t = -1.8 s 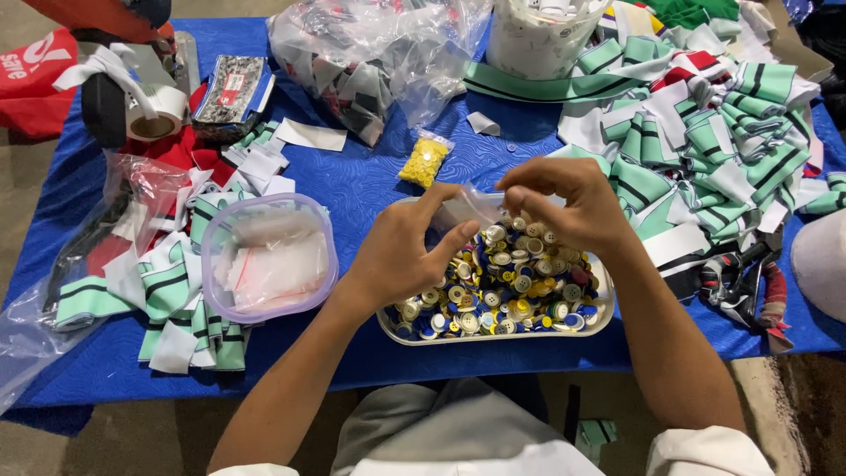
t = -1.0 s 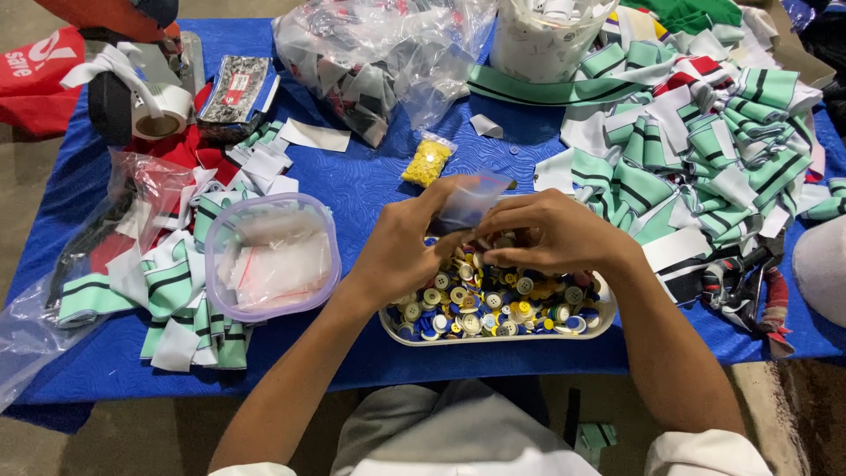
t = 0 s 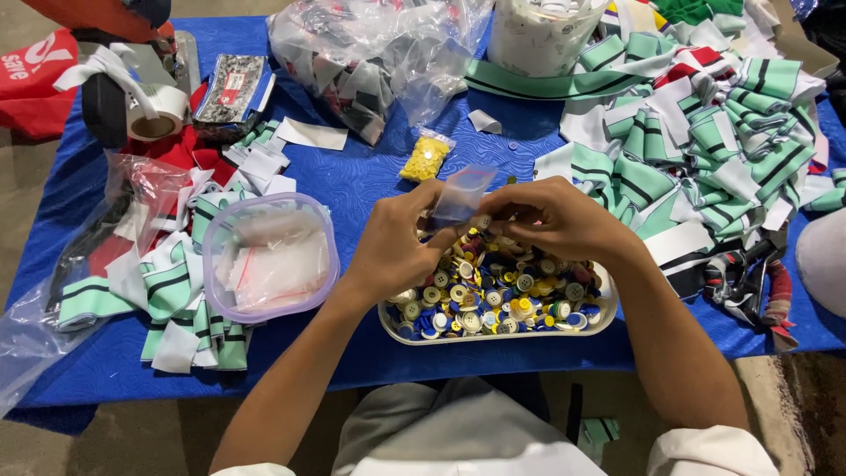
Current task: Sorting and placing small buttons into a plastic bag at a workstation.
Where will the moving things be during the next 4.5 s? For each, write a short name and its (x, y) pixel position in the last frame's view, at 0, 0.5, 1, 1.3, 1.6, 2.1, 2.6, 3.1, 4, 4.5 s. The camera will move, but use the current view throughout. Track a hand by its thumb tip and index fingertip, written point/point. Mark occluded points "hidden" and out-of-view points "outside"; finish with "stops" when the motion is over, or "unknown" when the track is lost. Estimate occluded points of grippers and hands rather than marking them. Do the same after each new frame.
small clear zip bag: (461, 196) (455, 191) (457, 201) (458, 203) (462, 210) (462, 209) (462, 210) (476, 220) (478, 212) (479, 208)
left hand: (466, 228)/(465, 204) (470, 220)/(463, 188) (471, 223)/(472, 196) (482, 228)/(472, 192) (479, 233)/(472, 198) (476, 227)/(473, 197) (473, 226)/(473, 190) (479, 241)/(476, 211) (470, 249)/(480, 202) (479, 242)/(473, 217)
right hand: (499, 228)/(476, 215) (500, 235)/(475, 213) (498, 237)/(475, 206) (501, 242)/(486, 218) (496, 245)/(471, 216) (496, 241)/(474, 206) (499, 226)/(480, 208) (502, 214)/(492, 205) (504, 205)/(500, 205) (511, 205)/(503, 196)

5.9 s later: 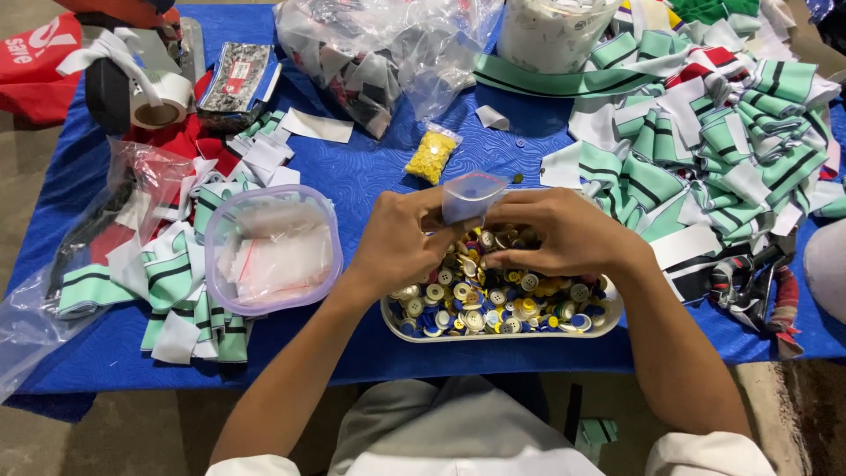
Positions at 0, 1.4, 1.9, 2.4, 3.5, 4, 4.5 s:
small clear zip bag: (469, 198) (458, 186) (455, 187) (461, 201) (468, 200) (459, 194) (458, 199)
left hand: (481, 221)/(478, 218) (476, 216)/(474, 199) (475, 212)/(471, 206) (482, 225)/(479, 191) (487, 223)/(480, 180) (478, 223)/(472, 160) (479, 230)/(478, 169)
right hand: (486, 260)/(473, 229) (508, 237)/(478, 216) (502, 228)/(485, 219) (507, 215)/(498, 208) (506, 204)/(493, 195) (500, 233)/(474, 225) (492, 268)/(468, 237)

